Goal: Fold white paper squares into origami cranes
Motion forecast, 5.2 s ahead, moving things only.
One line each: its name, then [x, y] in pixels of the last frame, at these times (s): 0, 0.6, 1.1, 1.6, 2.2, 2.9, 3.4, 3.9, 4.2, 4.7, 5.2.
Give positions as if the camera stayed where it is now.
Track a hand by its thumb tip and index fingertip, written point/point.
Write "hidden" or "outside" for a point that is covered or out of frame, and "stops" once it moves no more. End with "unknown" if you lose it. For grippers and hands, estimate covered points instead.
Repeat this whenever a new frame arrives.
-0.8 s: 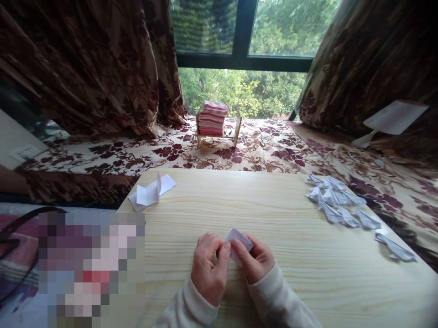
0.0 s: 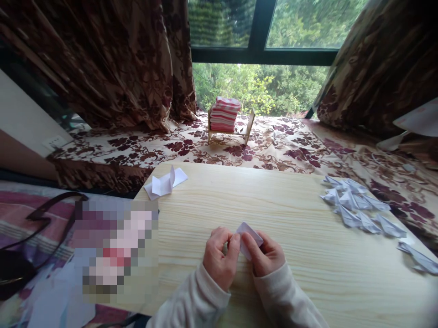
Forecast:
partly folded white paper square: [248, 239] [250, 239] [251, 240] [247, 241] [252, 252] [244, 241] [247, 241] [249, 245] [244, 243] stops
left hand: [238, 236]/[236, 254] [239, 237]/[240, 251] [239, 236]/[241, 248] [239, 236]/[240, 249] [246, 245]/[248, 256] [243, 239]/[242, 254] [241, 238]/[243, 251] [244, 236]/[244, 247] [245, 234]/[245, 238] [242, 232]/[241, 234] [245, 245]/[247, 248]
right hand: [244, 236]/[242, 241] [248, 235]/[245, 241] [247, 236]/[245, 241] [254, 231]/[248, 247] [253, 230]/[250, 247] [253, 234]/[249, 252] [255, 234]/[255, 253] [258, 233]/[253, 254] [257, 233]/[251, 243] [257, 245]/[257, 241] [252, 246]/[253, 237]

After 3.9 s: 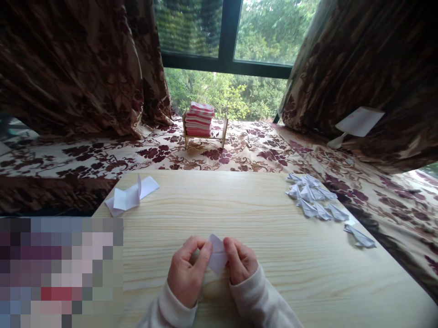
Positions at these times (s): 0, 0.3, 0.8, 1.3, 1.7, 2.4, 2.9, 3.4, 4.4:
partly folded white paper square: [218, 253] [213, 252] [213, 250] [212, 250] [212, 250] [208, 249] [210, 253] [211, 252] [206, 258]
left hand: [212, 245]/[213, 256] [213, 242]/[214, 246] [210, 241]/[211, 242] [214, 254]/[217, 257] [213, 256]/[216, 263] [209, 255]/[213, 264] [213, 255]/[217, 267] [213, 253]/[215, 267] [216, 255]/[217, 265]
right hand: [226, 239]/[224, 261] [225, 239]/[222, 250] [225, 252]/[226, 248] [222, 253]/[223, 244] [223, 257]/[223, 252] [222, 256]/[221, 256] [224, 258]/[218, 254] [227, 262]/[217, 261] [224, 262]/[212, 263]

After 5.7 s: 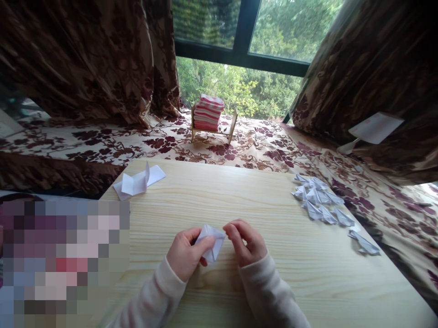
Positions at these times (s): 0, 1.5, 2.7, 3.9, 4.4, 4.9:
partly folded white paper square: [211, 242] [204, 236] [210, 241] [212, 247] stops
left hand: [217, 237]/[217, 243] [209, 229]/[211, 229] [214, 237]/[216, 242] [217, 241]/[213, 256] [217, 241]/[214, 255] [217, 244]/[221, 247]
right hand: [227, 231]/[224, 235] [219, 241]/[213, 240] [223, 230]/[218, 232] [217, 230]/[219, 244] [220, 222]/[216, 239] [217, 227]/[218, 243]

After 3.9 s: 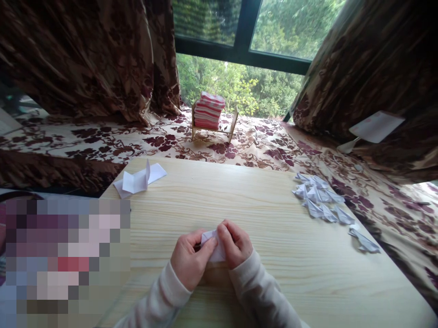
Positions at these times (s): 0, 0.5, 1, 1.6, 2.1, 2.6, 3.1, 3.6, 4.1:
left hand: [219, 239]/[215, 253] [220, 238]/[217, 252] [219, 241]/[223, 244] [219, 238]/[224, 237] [218, 241]/[222, 239] [219, 245]/[223, 243] [220, 245]/[223, 247] stops
right hand: [219, 228]/[221, 241] [222, 220]/[218, 237] [219, 225]/[220, 241] [226, 237]/[224, 235] [220, 241]/[220, 236] [226, 241]/[223, 244] [225, 242]/[222, 246] [225, 243]/[226, 252] [223, 245]/[222, 248]

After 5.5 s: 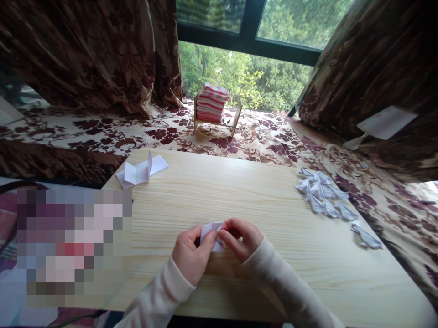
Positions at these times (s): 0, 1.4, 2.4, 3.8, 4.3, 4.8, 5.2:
left hand: [218, 232]/[221, 237] [223, 232]/[222, 241] [216, 230]/[219, 238] [216, 234]/[217, 245] [216, 232]/[218, 244] stops
right hand: [219, 233]/[223, 238] [228, 240]/[217, 227] [226, 239]/[217, 229] [224, 235]/[224, 240] [225, 232]/[225, 239] stops

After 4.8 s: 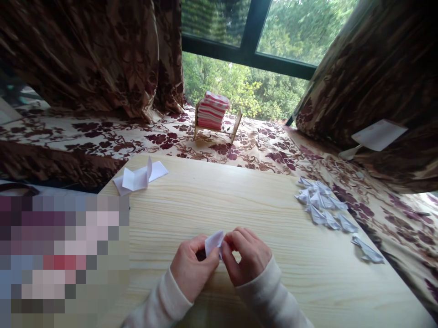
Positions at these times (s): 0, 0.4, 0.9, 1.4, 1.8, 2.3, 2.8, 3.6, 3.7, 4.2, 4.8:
partly folded white paper square: [215, 244] [215, 244] [214, 245] [215, 245] [213, 247] [210, 241] [214, 246] [214, 248] [214, 249] [220, 263] [219, 266]
left hand: [223, 246]/[222, 256] [224, 247]/[222, 256] [221, 248]/[221, 257] [222, 247]/[220, 258] [222, 249]/[222, 259] [217, 239]/[218, 249] [219, 242]/[221, 244] [221, 245]/[218, 259] [220, 245]/[219, 257] [227, 252]/[224, 267] [225, 263]/[218, 275]

